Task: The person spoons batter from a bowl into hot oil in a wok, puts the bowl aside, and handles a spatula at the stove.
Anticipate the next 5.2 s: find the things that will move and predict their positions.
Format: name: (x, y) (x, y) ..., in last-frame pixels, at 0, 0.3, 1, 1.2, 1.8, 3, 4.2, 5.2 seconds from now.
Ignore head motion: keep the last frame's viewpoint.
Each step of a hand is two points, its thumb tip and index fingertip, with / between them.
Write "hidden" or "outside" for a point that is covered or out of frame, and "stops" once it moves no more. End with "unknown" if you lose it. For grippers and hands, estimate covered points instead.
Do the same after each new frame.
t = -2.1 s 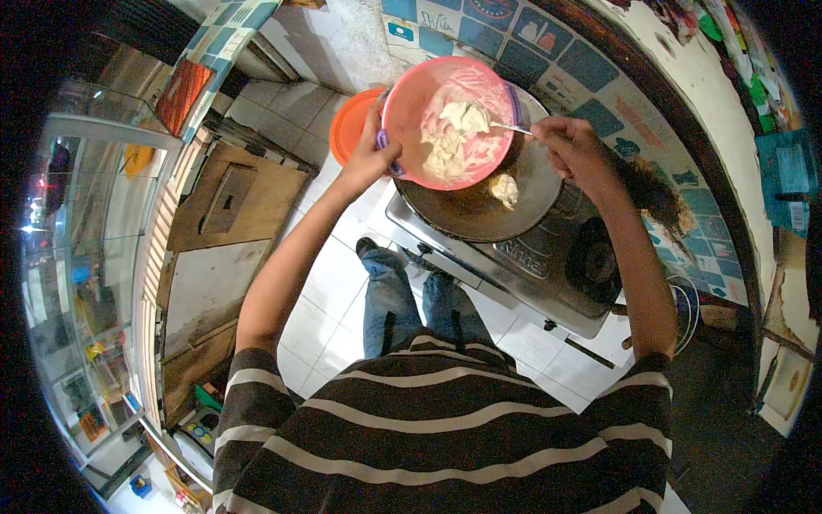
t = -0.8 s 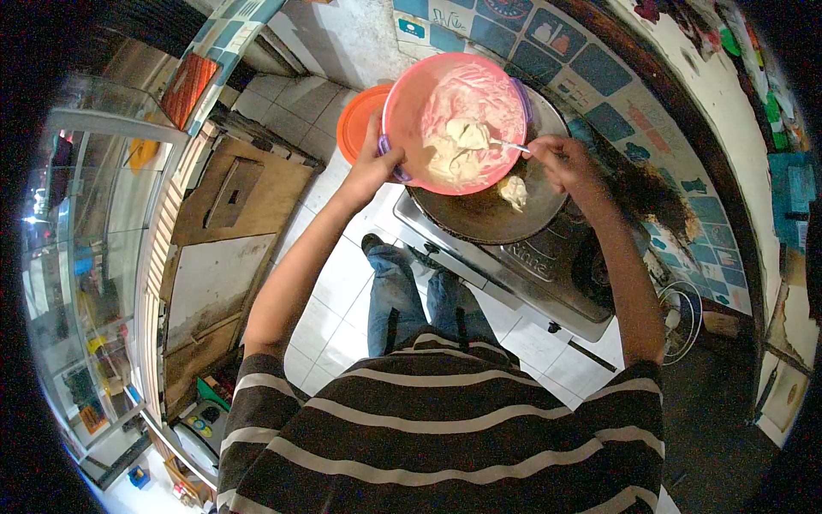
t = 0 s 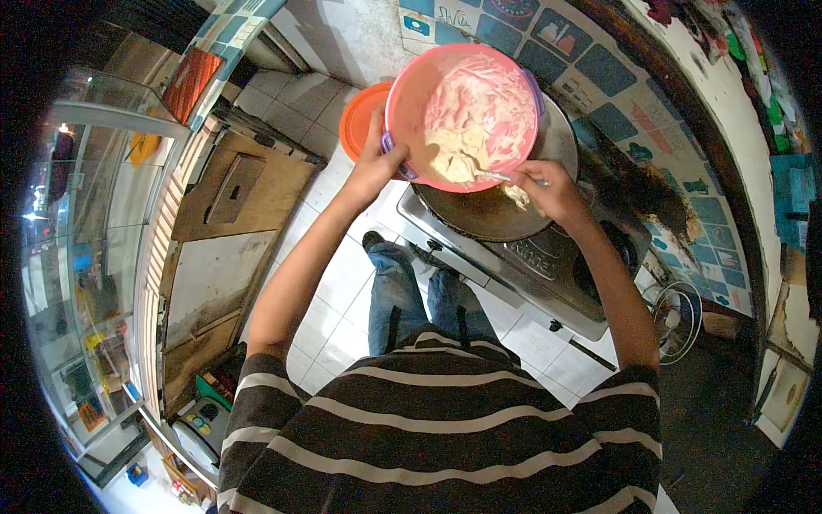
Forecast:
pink batter bowl with purple handles: (462, 117) (461, 118) (447, 123) (445, 123) (388, 101) (376, 106) (384, 104) (390, 106)
metal spoon: (489, 173) (491, 161) (510, 126) (511, 126) (540, 124) (521, 119) (523, 119) (540, 119)
left hand: (408, 146)/(393, 102) (406, 145)/(392, 100) (394, 147)/(378, 108) (394, 146)/(378, 109) (335, 134)/(318, 98) (320, 147)/(303, 114) (332, 142)/(316, 111) (335, 147)/(318, 113)
right hand: (511, 175)/(510, 178) (523, 166)/(521, 170) (547, 137)/(542, 145) (548, 135)/(543, 146) (569, 133)/(567, 142) (540, 127)/(538, 117) (549, 145)/(541, 131) (553, 131)/(554, 126)

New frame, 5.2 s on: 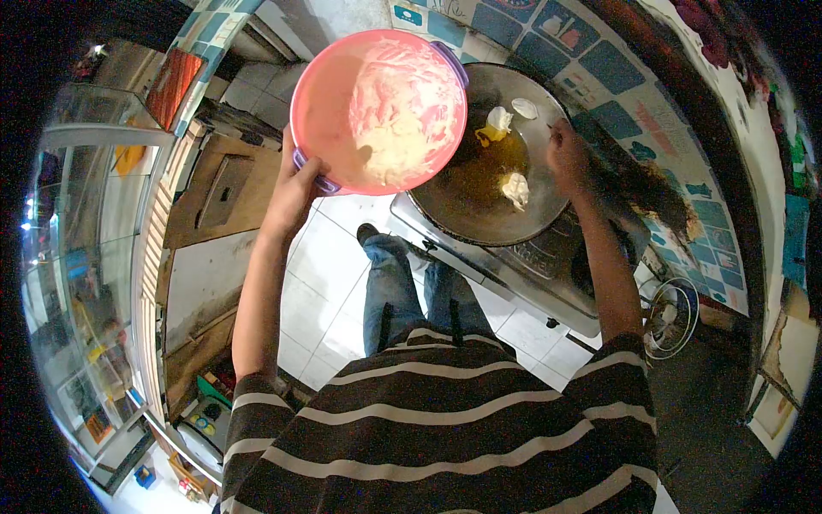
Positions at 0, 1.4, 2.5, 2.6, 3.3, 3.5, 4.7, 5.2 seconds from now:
pink batter bowl with purple handles: (379, 112) (455, 212) (343, 273) (339, 286) (337, 313) (343, 306) (374, 338) (387, 343)
metal spoon: (539, 118) (486, 247) (359, 311) (368, 320) (401, 358) (408, 375) (429, 343) (413, 367)
left hand: (321, 159)/(302, 121) (362, 278)/(339, 202) (312, 341)/(262, 277) (321, 355)/(263, 298) (362, 385)/(302, 360) (364, 383)/(305, 355) (358, 399)/(313, 365) (371, 410)/(315, 370)
right hand: (553, 131)/(554, 125) (528, 309)/(519, 290) (400, 365)/(397, 346) (413, 371)/(412, 357) (458, 374)/(459, 370) (472, 393)/(475, 389) (510, 337)/(486, 338) (487, 357)/(454, 361)

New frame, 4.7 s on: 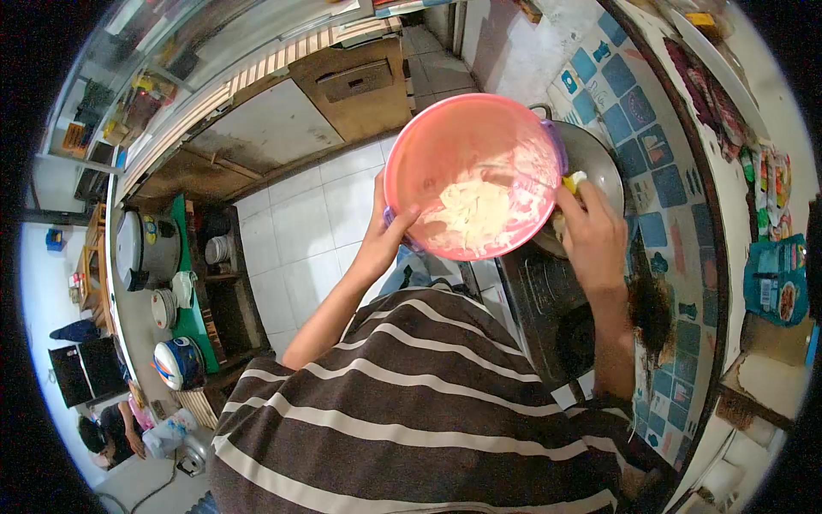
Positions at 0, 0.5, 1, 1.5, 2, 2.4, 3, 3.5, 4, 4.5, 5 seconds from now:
pink batter bowl with purple handles: (473, 176) (480, 183) (448, 163) (453, 151) (469, 119) (482, 115) (499, 110) (505, 103) (503, 105) (511, 107) (520, 114)
metal spoon: (527, 179) (499, 194) (493, 189) (474, 204) (470, 163) (479, 149) (487, 139) (499, 138) (487, 136) (518, 137) (534, 132)
left hand: (416, 210)/(399, 171) (411, 230)/(400, 173) (392, 221)/(373, 160) (407, 197)/(386, 141) (419, 133)/(409, 111) (427, 118)/(424, 104) (445, 103)/(444, 95) (450, 90)/(457, 87) (456, 96)/(459, 85) (461, 87)/(466, 82) (469, 92)/(473, 89)
right hand: (571, 207)/(563, 191) (547, 220)/(533, 198) (522, 228)/(521, 221) (492, 226)/(494, 234) (479, 190)/(478, 195) (488, 170)/(492, 177) (504, 159)/(503, 164) (515, 153)/(516, 163) (499, 149)/(498, 159) (534, 154)/(535, 161) (552, 146)/(551, 160)

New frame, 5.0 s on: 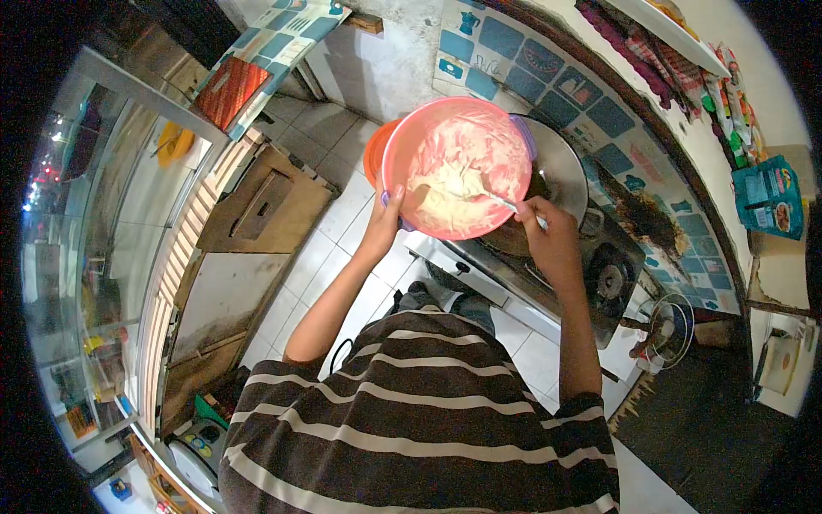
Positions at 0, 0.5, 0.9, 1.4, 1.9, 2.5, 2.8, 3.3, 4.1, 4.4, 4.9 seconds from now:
pink batter bowl with purple handles: (456, 168) (457, 154) (465, 149) (473, 146) (470, 153) (475, 157) (480, 171) (472, 173) (480, 146) (484, 143) (487, 140)
metal spoon: (493, 195) (495, 189) (488, 188) (483, 186) (490, 187) (518, 183) (482, 215) (488, 209) (513, 172) (517, 172) (523, 170)
left hand: (396, 185)/(390, 167) (408, 170)/(395, 143) (414, 169)/(404, 145) (412, 172)/(400, 145) (405, 182)/(395, 158) (419, 188)/(398, 151) (435, 200)/(410, 162) (423, 196)/(406, 162) (433, 157)/(425, 125) (438, 151)/(430, 118) (440, 147)/(432, 121)
right hand: (522, 204)/(525, 211) (523, 195)/(523, 209) (514, 212)/(512, 199) (525, 234)/(511, 200) (534, 234)/(516, 200) (539, 234)/(539, 208) (507, 232)/(504, 225) (519, 224)/(512, 225) (544, 188)/(537, 187) (549, 188)/(542, 190) (554, 183)/(542, 185)

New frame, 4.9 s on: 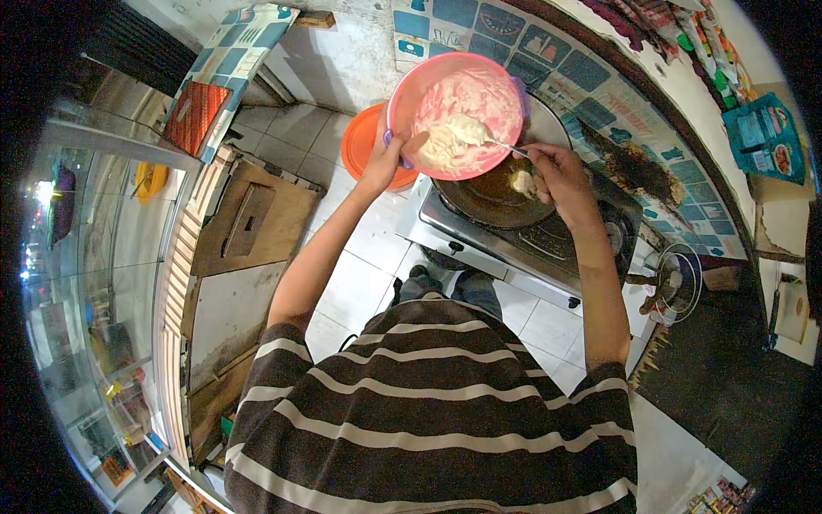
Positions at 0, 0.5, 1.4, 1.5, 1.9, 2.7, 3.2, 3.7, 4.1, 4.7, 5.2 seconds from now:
pink batter bowl with purple handles: (455, 116) (460, 111) (462, 114) (461, 112) (460, 110) (471, 119) (473, 130) (465, 129) (449, 125) (444, 117) (444, 110)
metal spoon: (496, 143) (495, 140) (489, 153) (490, 147) (475, 149) (484, 171) (476, 166) (484, 166) (496, 154) (495, 152) (486, 164)
left hand: (405, 132)/(393, 106) (407, 132)/(399, 108) (407, 129)/(401, 112) (407, 125)/(399, 108) (398, 124)/(398, 109) (426, 146)/(405, 121) (411, 161)/(408, 141) (402, 153)/(408, 151) (394, 144)/(389, 128) (387, 135)/(393, 125) (391, 132)/(387, 113)
right hand: (532, 151)/(519, 155) (517, 163)/(511, 144) (520, 161)/(516, 164) (523, 158)/(518, 164) (514, 185)/(500, 164) (506, 193)/(504, 190) (505, 183)/(504, 183) (518, 180)/(514, 185) (531, 166)/(523, 179) (525, 164)/(517, 175) (520, 176)/(514, 188)

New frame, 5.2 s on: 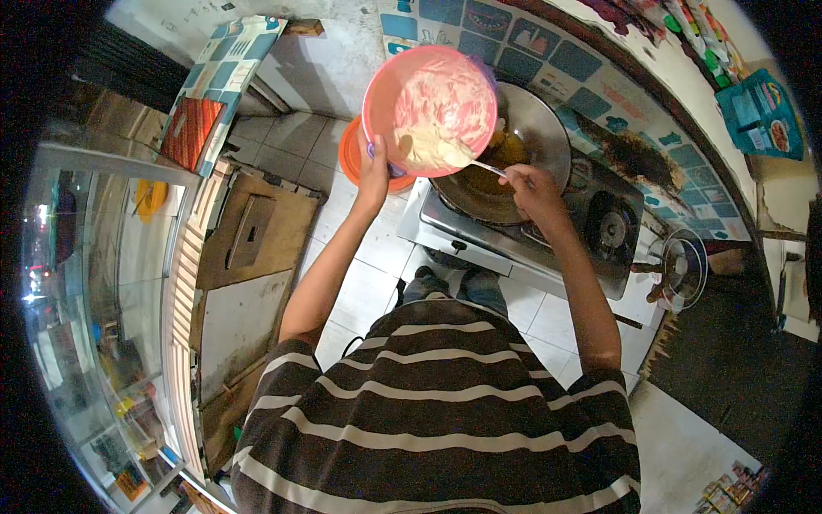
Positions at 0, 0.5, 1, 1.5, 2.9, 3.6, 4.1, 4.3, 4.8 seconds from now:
pink batter bowl with purple handles: (429, 111) (406, 112) (369, 102) (375, 105) hidden (373, 118) (380, 119) (385, 119) (388, 121)
metal spoon: (475, 162) (492, 155) (495, 191) (490, 192) (493, 191) (494, 188) (509, 179) (506, 172) (510, 169)
left hand: (377, 136)/(374, 118) (359, 135)/(357, 122) (319, 139)/(321, 125) (321, 142)/(329, 129) unknown
right hand: (510, 171)/(505, 183) (523, 168)/(515, 177) (507, 195)/(506, 196) (499, 211)/(500, 209) (507, 189)/(507, 190) (509, 187)/(507, 183) (523, 189)/(522, 189) (522, 182)/(523, 190) (519, 180)/(523, 175)

